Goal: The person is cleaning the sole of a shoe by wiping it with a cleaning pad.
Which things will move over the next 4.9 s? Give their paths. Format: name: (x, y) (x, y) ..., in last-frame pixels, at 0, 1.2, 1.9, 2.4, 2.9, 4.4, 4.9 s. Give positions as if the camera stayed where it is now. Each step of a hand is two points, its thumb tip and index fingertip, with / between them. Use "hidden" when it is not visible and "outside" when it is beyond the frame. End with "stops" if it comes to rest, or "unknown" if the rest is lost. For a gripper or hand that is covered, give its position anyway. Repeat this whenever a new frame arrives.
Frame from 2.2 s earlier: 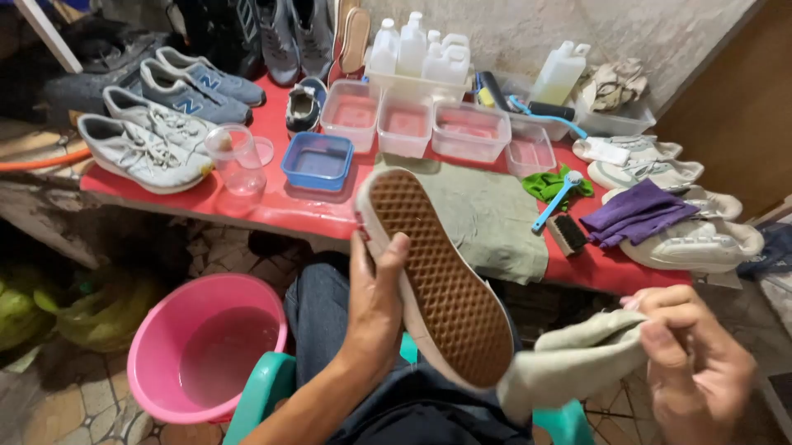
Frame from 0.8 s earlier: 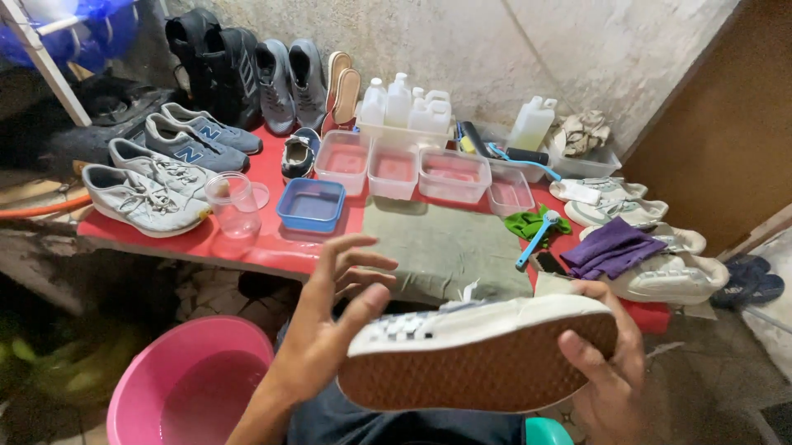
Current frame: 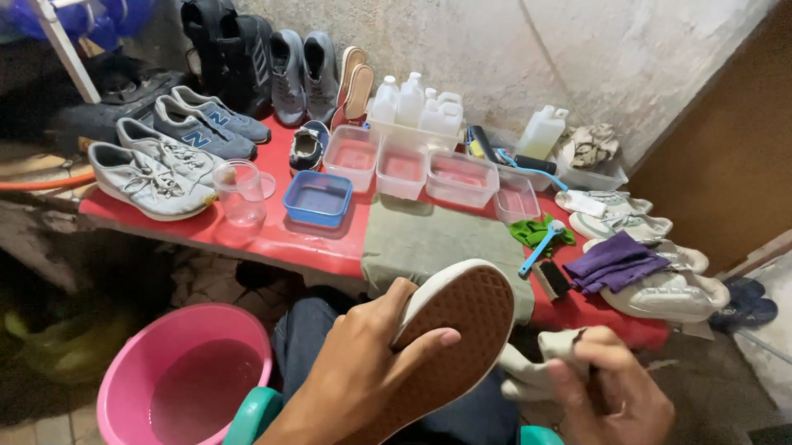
checkered sneaker with brown waffle sole: (439, 352) (425, 375) (425, 374) (424, 378) (424, 380) (412, 400) (411, 400)
pale gray-green cleaning cloth: (542, 363) (474, 401) (457, 408) (444, 420) (439, 427) (511, 391) (501, 395)
left hand: (452, 335)/(409, 321) (457, 337)/(411, 335) (444, 317)/(432, 325) (445, 318)/(433, 326) (446, 321)/(432, 329) (454, 359)/(425, 361) (454, 357)/(425, 359)
right hand: (550, 362)/(570, 355) (478, 399)/(472, 401) (462, 405)/(457, 407) (450, 415)/(443, 416) (445, 424)/(441, 422) (516, 389)/(509, 391) (501, 392)/(495, 398)

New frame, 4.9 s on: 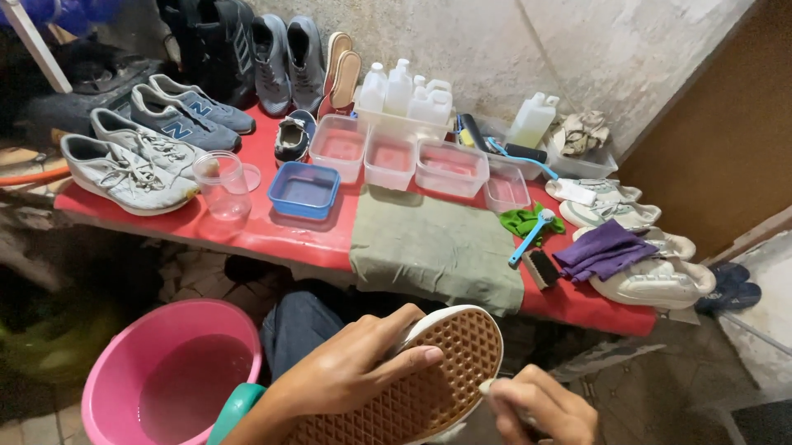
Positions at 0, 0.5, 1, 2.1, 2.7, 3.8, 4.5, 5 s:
checkered sneaker with brown waffle sole: (396, 398) (396, 396) (395, 396) (421, 402) (425, 374) (381, 381) stops
pale gray-green cleaning cloth: (488, 391) (472, 406) (457, 418) (507, 430) (492, 421) (479, 401) (465, 415) (519, 386)
left hand: (439, 353)/(411, 355) (439, 351)/(407, 354) (438, 349)/(408, 355) (453, 367)/(439, 348) (469, 432)/(458, 300) (429, 386)/(442, 303) (438, 384)/(444, 303) (427, 392)/(443, 302)
right hand: (488, 387)/(482, 393) (491, 396)/(473, 418) (464, 402)/(458, 425) (513, 371)/(493, 356) (540, 360)/(498, 334) (491, 408)/(475, 401) (470, 415)/(458, 419) (527, 389)/(514, 378)

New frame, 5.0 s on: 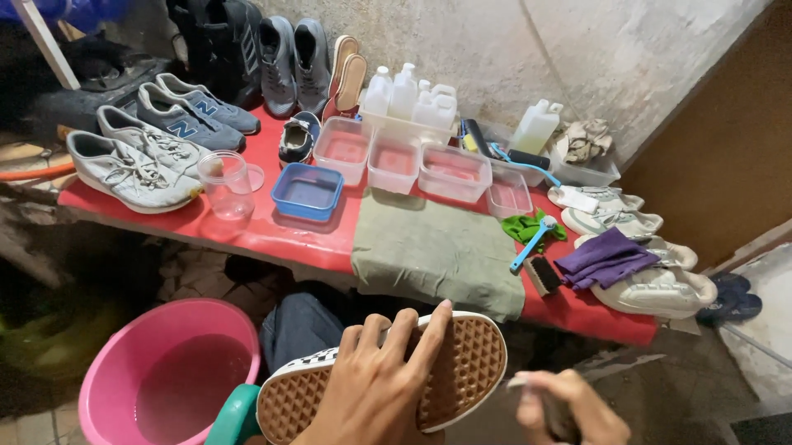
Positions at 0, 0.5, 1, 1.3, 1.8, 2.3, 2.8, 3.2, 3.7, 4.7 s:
checkered sneaker with brown waffle sole: (382, 381) (389, 389) (386, 389) (383, 383) (384, 382) (382, 383) (399, 391) (403, 396) (404, 396) (388, 386)
pale gray-green cleaning cloth: (520, 388) (516, 378) (499, 396) (474, 411) (456, 432) (482, 410) (537, 385) (525, 400) (534, 433) (529, 398)
left hand: (428, 392)/(445, 302) (429, 375)/(459, 314) (435, 395)/(455, 311) (431, 388)/(449, 304) (430, 383)/(450, 307) (429, 384)/(451, 309) (433, 394)/(475, 343) (431, 420)/(481, 363) (439, 411)/(492, 381) (424, 399)/(477, 364)
right hand: (528, 391)/(515, 380) (515, 378)/(517, 378) (493, 393)/(491, 394) (477, 417)/(469, 409) (463, 433)/(453, 425) (483, 402)/(476, 403) (560, 380)/(552, 379) (533, 429)/(522, 397) (530, 433)/(524, 428) (552, 364)/(555, 396)

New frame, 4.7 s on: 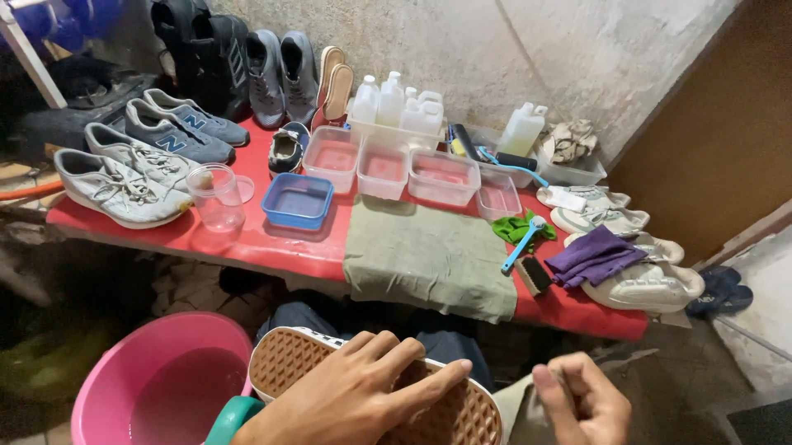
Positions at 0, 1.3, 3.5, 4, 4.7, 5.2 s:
checkered sneaker with brown waffle sole: (376, 391) (371, 388) (362, 386) (359, 384) (365, 386) (376, 394)
pale gray-green cleaning cloth: (517, 398) (523, 383) hidden hidden (498, 420) (509, 412)
left hand: (412, 402)/(462, 366) (402, 406)/(458, 360) (405, 393)/(451, 350) (405, 390)/(451, 345) (410, 397)/(457, 353) (419, 405)/(465, 370)
right hand: (538, 363)/(543, 395) (526, 391)/(517, 386) unknown

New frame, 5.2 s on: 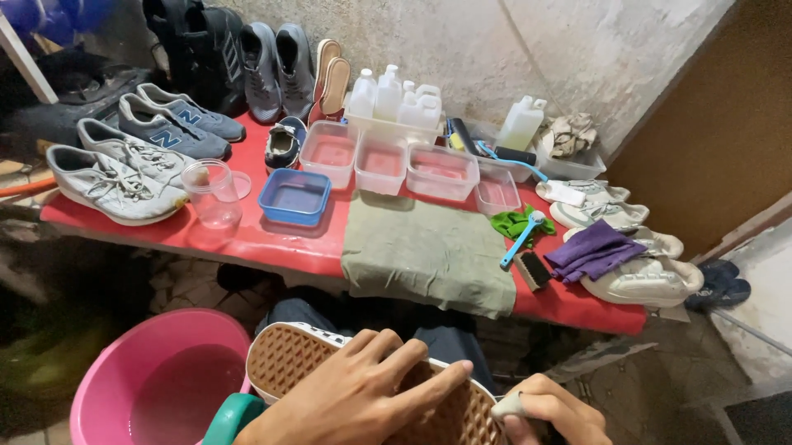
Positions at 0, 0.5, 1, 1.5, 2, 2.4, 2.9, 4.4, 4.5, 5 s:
pale gray-green cleaning cloth: (509, 407) (515, 406) (508, 406) (507, 404) (510, 408) (509, 407) (498, 437) hidden (502, 408) (493, 413)
left hand: (419, 400)/(464, 365) (424, 401)/(467, 368) (424, 406)/(471, 377) (428, 411)/(473, 380) (418, 407)/(466, 372) (414, 402)/(463, 368) (410, 400)/(458, 354) (409, 379)/(453, 335) (408, 375)/(451, 326) (417, 377)/(449, 318)
right hand: (500, 407)/(498, 416) (513, 411)/(504, 413) (505, 409)/(504, 415) (503, 408)/(507, 416) (503, 411)/(503, 417) (502, 413)/(500, 418) (495, 428)/outside unknown

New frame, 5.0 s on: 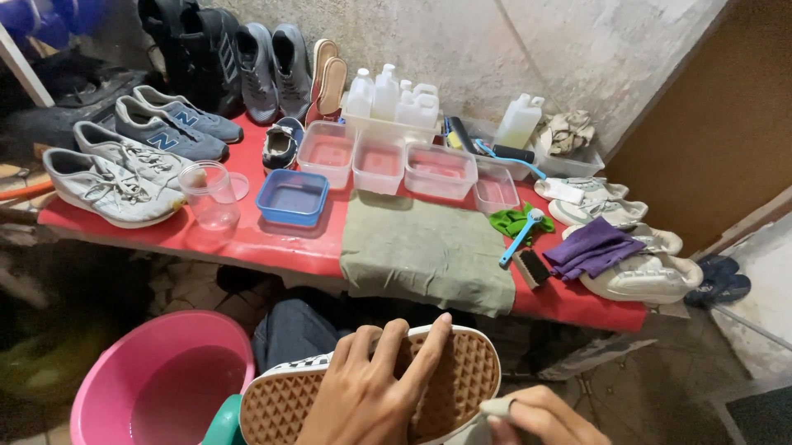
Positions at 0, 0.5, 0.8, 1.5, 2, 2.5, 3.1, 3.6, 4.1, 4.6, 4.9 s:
checkered sneaker with brown waffle sole: (371, 393) (371, 394) (374, 393) (389, 397) (400, 406) (396, 411) (390, 413) (383, 402) (378, 394) (384, 402) (380, 410)
pale gray-green cleaning cloth: (491, 413) (479, 422) (480, 421) (531, 398) (524, 398) (523, 418) (517, 423) (514, 418) (522, 419) (512, 409) (500, 413)
left hand: (415, 378)/(446, 317) (418, 375)/(446, 315) (419, 375)/(447, 315) (430, 376)/(468, 335) (465, 408)/(496, 377) (453, 416)/(486, 384) (453, 417)/(481, 392) (442, 414)/(471, 382) (424, 392)/(456, 355) (435, 406)/(466, 372) (442, 418)/(480, 393)
right hand: (484, 424)/(486, 423) (474, 424)/(477, 433) (475, 420)/(477, 430) (531, 393)/(534, 403) (526, 402)/(529, 405) (516, 432)/(517, 431) (515, 436)/(517, 442) (507, 441)/(504, 431) (513, 444)/(509, 427) (508, 420)/(512, 422) (495, 423)/(505, 432)

